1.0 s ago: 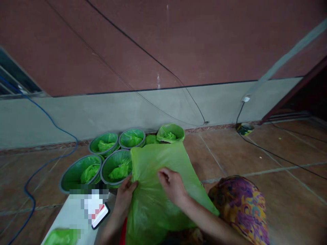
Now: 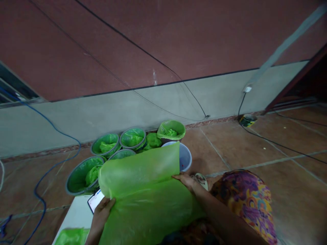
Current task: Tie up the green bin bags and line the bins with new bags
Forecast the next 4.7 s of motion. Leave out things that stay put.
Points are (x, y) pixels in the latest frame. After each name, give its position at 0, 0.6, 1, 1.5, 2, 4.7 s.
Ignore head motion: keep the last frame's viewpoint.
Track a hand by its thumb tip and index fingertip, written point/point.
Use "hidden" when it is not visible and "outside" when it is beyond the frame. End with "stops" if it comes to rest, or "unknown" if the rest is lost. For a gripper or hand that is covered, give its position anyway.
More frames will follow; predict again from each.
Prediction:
green plastic bin bag: (146, 192) (182, 166) (230, 158) (220, 154) (237, 158) (225, 191)
left hand: (118, 198)/(114, 199) (127, 158)/(119, 146) (164, 137)/(163, 131) (167, 143)/(169, 135) (165, 144)/(164, 143) unknown
right hand: (173, 176)/(171, 176) (242, 147)/(240, 131) outside (297, 164)/(288, 152) outside (270, 185)/(243, 184)

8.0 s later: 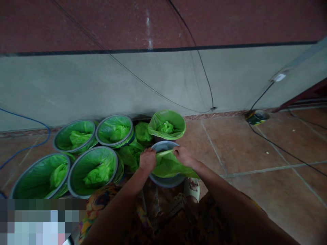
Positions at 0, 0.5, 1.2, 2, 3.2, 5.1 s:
green plastic bin bag: (169, 165) (171, 173) (170, 173) (172, 179) (170, 180) (174, 166)
left hand: (153, 158)/(155, 156) (143, 156)/(146, 154) (153, 153)/(152, 155) (166, 157)/(166, 156) (161, 155)/(163, 153) (151, 151)/(153, 152)
right hand: (175, 152)/(174, 154) (191, 158)/(190, 153) (180, 148)/(178, 147) (173, 153)/(170, 153) (168, 153)/(166, 150) (183, 151)/(183, 148)

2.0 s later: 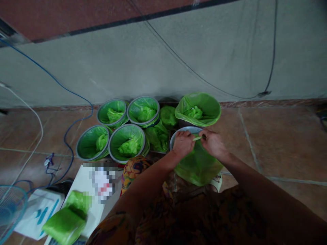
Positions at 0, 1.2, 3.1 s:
green plastic bin bag: (198, 163) (196, 163) (201, 152)
left hand: (195, 142)/(193, 141) (188, 138)/(191, 137) (178, 133)/(179, 135)
right hand: (203, 139)/(199, 138) (197, 138)/(194, 134) (215, 138)/(214, 135)

